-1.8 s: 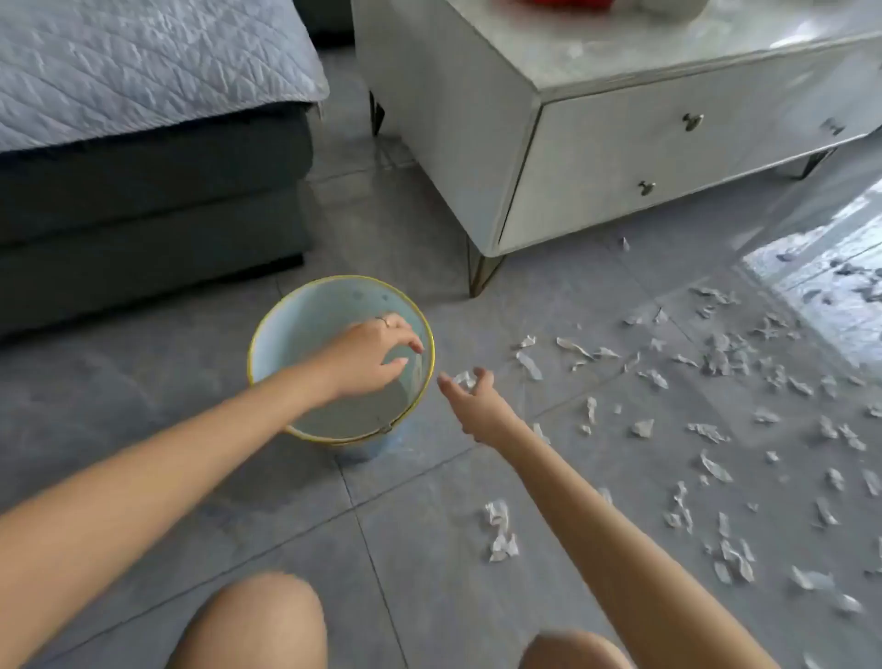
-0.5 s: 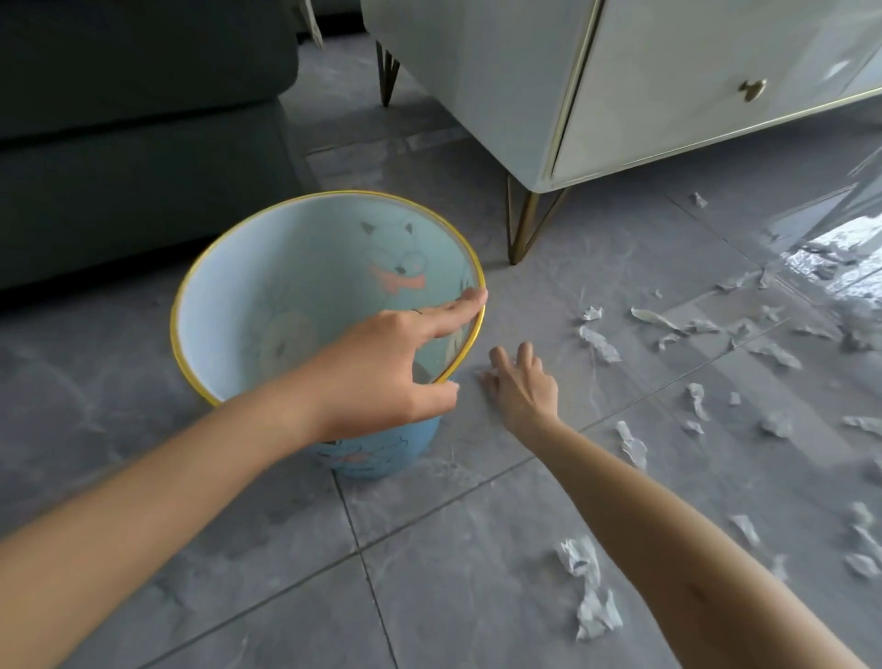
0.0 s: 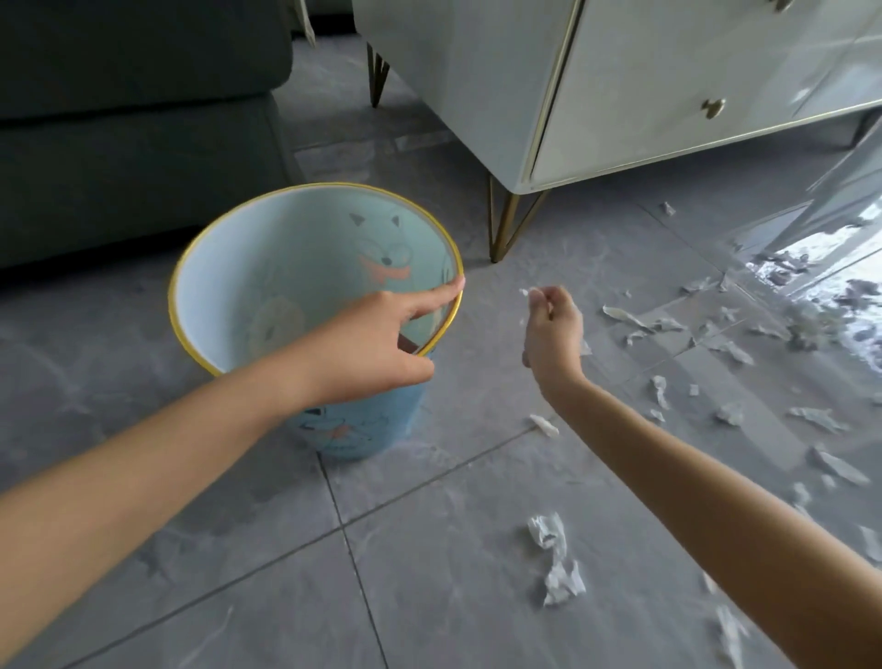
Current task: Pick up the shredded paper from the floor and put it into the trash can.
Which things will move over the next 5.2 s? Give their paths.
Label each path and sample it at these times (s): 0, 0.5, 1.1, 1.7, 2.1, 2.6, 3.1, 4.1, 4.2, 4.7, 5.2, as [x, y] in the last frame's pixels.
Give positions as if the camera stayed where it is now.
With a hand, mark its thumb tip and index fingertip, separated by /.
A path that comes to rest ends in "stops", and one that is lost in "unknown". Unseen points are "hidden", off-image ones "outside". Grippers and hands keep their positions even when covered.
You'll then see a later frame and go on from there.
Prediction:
blue trash can with gold rim: [324, 317] [403, 310] [421, 309] [441, 306] [473, 311] [472, 314] [466, 308] [477, 317] [486, 322] [537, 371] [595, 383]
small crumpled paper scrap: [528, 295] [421, 302] hidden hidden hidden hidden hidden hidden hidden hidden hidden
large twisted paper scrap: [557, 559] [557, 559] [557, 559] [557, 559] [557, 559] [557, 559] [554, 585] hidden hidden hidden hidden
left hand: [426, 362]/[480, 273] [401, 383]/[487, 353] [470, 404]/[458, 393] [495, 385]/[480, 377] [508, 431]/[489, 425] [510, 450]/[492, 446] [501, 429]/[493, 418] [499, 418]/[496, 412] [504, 427]/[502, 422] [557, 476]/[542, 466] [642, 510]/[618, 495]
right hand: [538, 290]/[527, 307] [402, 235]/[420, 279] [567, 417]/[615, 402] [538, 428]/[535, 416] [695, 253]/[690, 302] [621, 313]/[591, 273] [525, 598]/[527, 521] [730, 328]/[742, 383] [714, 304]/[714, 336] [642, 333]/[620, 321] [782, 570]/[819, 544]

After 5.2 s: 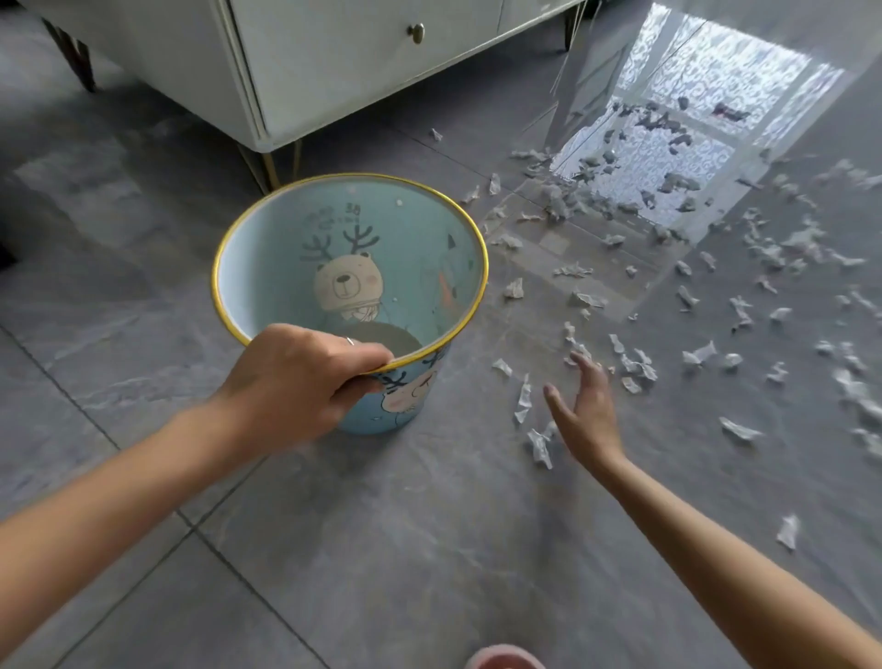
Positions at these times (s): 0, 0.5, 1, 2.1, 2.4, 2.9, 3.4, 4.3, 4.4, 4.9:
blue trash can with gold rim: [354, 299] [367, 296] [369, 302] [365, 294] [364, 293] [360, 296] [340, 301] [550, 391] stops
small white paper scrap: [503, 367] [503, 367] [503, 367] [497, 358] [478, 328] [415, 234] hidden hidden hidden hidden
curved paper scrap: [740, 430] [740, 430] [740, 430] [740, 430] [740, 430] [740, 430] [740, 430] [740, 430] [740, 430] [719, 423]
left hand: [378, 378]/[374, 377] [395, 378]/[387, 377] [400, 389]/[391, 388] [397, 380]/[392, 379] [394, 382]/[387, 381] [396, 380]/[378, 387] [471, 328]/[492, 270] [617, 604]/[665, 517] [616, 605]/[665, 520] [617, 575]/[655, 519]
right hand: [545, 384]/[569, 357] [521, 417]/[529, 408] [612, 428]/[630, 452] [510, 367]/[509, 363] [519, 312]/[519, 327] [405, 181]/[445, 237] [486, 224]/[486, 226] [768, 541]/[799, 516] [773, 546]/[806, 531] [739, 433]/[735, 432]

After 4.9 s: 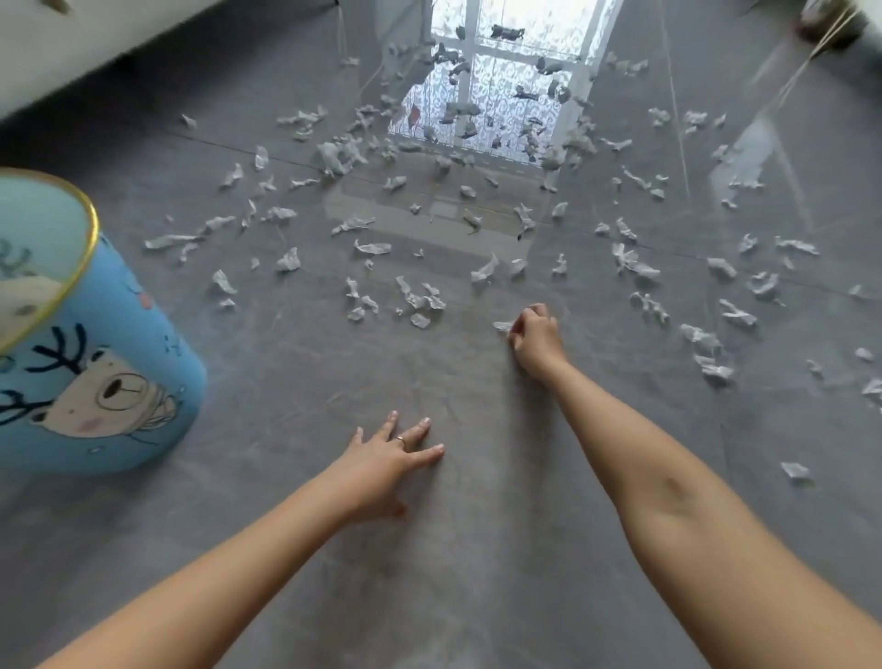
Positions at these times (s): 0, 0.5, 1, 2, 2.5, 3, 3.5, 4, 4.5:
blue trash can with gold rim: [80, 331] [80, 331] outside [649, 382] [750, 403] [820, 426] [669, 333] [637, 353] [628, 350]
curved paper scrap: [506, 327] [100, 137] hidden hidden hidden hidden hidden hidden hidden
crumpled paper wad: [795, 472] hidden hidden [716, 505] [846, 597] hidden hidden hidden hidden
left hand: [405, 510]/[441, 441] [42, 376]/outside [42, 415]/[8, 394] [649, 465]/[635, 453] [747, 507]/[730, 500] [820, 528]/[777, 503] [672, 427]/[639, 409] [625, 454]/[612, 452] [614, 459]/[609, 452]
right hand: [519, 330]/[519, 331] [120, 162]/[110, 149] [11, 203]/outside [692, 517]/[721, 501] [847, 607]/[854, 619] outside [772, 508]/[762, 515] [804, 430]/[786, 440] [697, 257]/[693, 255]

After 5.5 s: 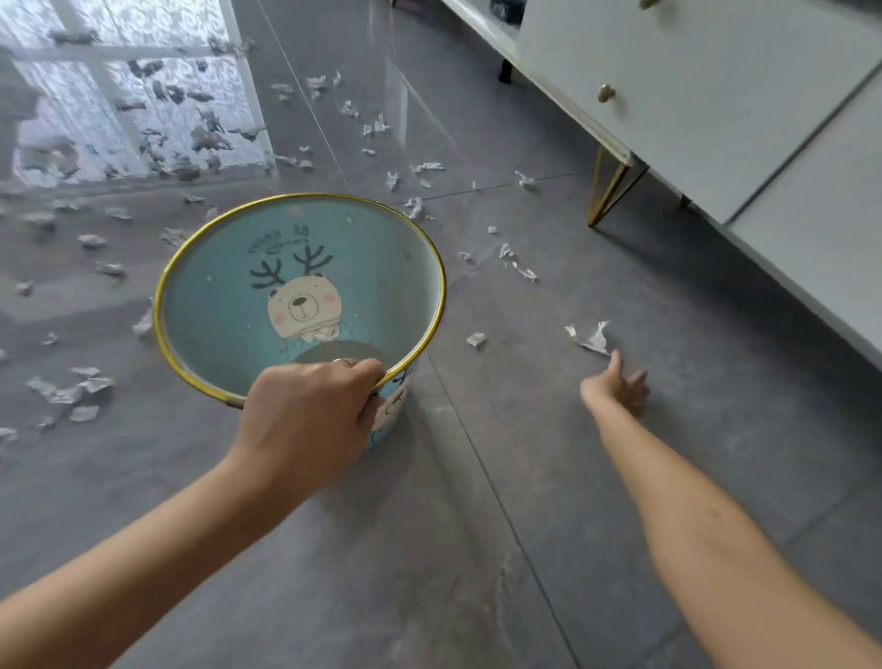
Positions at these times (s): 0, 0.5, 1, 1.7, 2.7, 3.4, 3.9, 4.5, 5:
blue trash can with gold rim: [303, 314] [335, 283] [334, 283] [158, 333] hidden hidden hidden hidden hidden
V-shaped paper scrap: [591, 339] [590, 331] [499, 312] [113, 232] hidden hidden hidden hidden hidden
small paper wad: [477, 339] [477, 339] [458, 347] hidden hidden hidden hidden hidden hidden
left hand: [368, 396]/[344, 414] [384, 368]/[368, 378] [379, 367]/[368, 374] [190, 432]/[178, 426] unknown
right hand: [601, 373]/[620, 359] [592, 325]/[617, 336] [457, 325]/[484, 332] [79, 130]/[124, 168] outside outside outside outside outside

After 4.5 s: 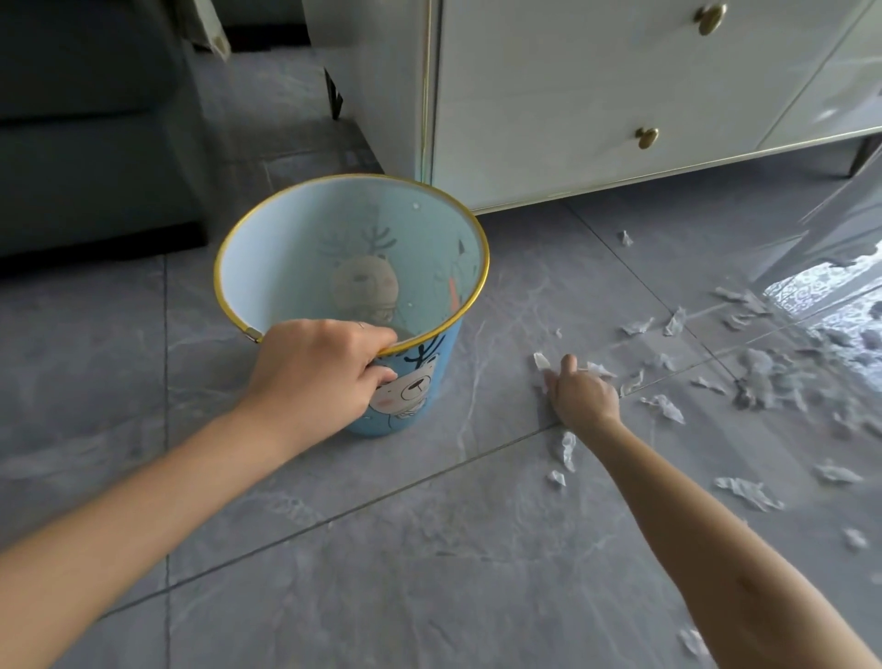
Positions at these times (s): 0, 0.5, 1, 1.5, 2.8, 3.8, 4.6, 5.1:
blue trash can with gold rim: [357, 299] [363, 307] [387, 313] [389, 316] [447, 292] [442, 306] stops
small twisted paper scrap: [599, 370] [599, 370] [599, 370] [599, 370] [566, 332] hidden hidden hidden
left hand: [376, 383]/[360, 374] [378, 394]/[364, 382] [388, 392]/[365, 392] [392, 396]/[370, 394] [448, 369]/[424, 366] [445, 377]/[427, 366] stops
right hand: [552, 371]/[570, 371] [593, 327]/[602, 366] [542, 369]/[551, 371] [552, 143]/[566, 184] [572, 337]/[566, 327] [548, 453]/[573, 438] [564, 374]/[554, 373] [582, 342]/[581, 349]

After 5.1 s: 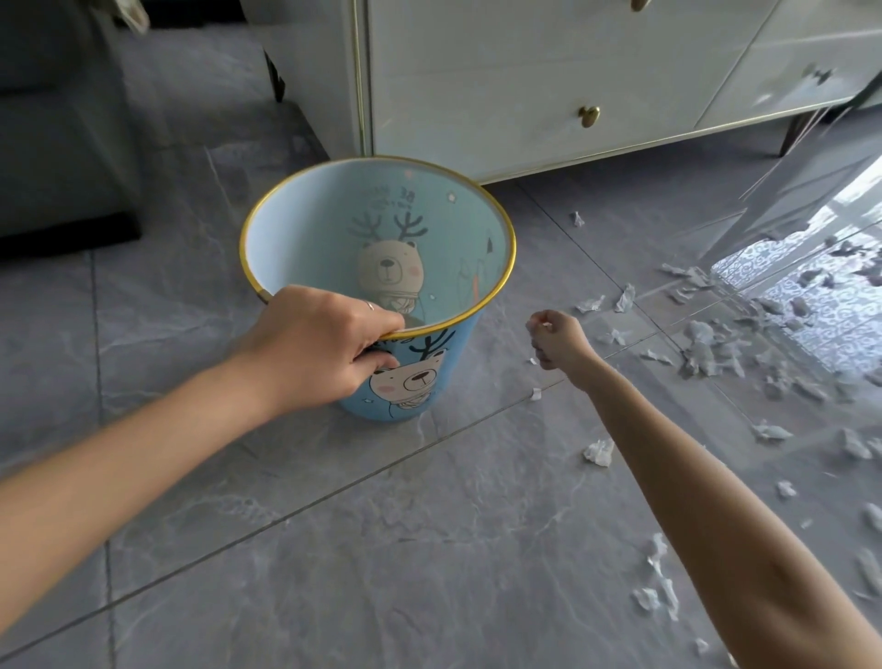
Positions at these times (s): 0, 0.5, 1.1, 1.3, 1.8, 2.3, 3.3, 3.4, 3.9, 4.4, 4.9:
blue trash can with gold rim: [380, 284] [378, 282] [383, 284] [384, 284] [386, 285] [385, 290] [499, 330] [503, 330] [506, 327] [503, 339] [523, 405]
long crumpled paper scrap: [695, 456] [695, 456] [695, 456] [695, 456] [695, 456] [695, 456] [695, 456] [695, 456] [709, 459] [730, 374] [625, 384]
left hand: [385, 362]/[368, 352] [392, 357]/[376, 349] [388, 361]/[366, 352] [394, 357]/[365, 354] [386, 361]/[368, 352] [384, 368]/[373, 359] [493, 410]/[471, 401] [497, 411]/[470, 401] [497, 406]/[472, 399] [502, 417]/[471, 406] [491, 490]/[494, 476]
right hand: [534, 321]/[534, 328] [408, 158]/[418, 216] [545, 364]/[541, 355] [533, 362]/[537, 359] [540, 398]/[540, 397] [553, 233]/[558, 212] [617, 410]/[619, 390] [589, 450]/[601, 426] [674, 456]/[679, 448] [695, 397]/[697, 398] [608, 304]/[588, 330]

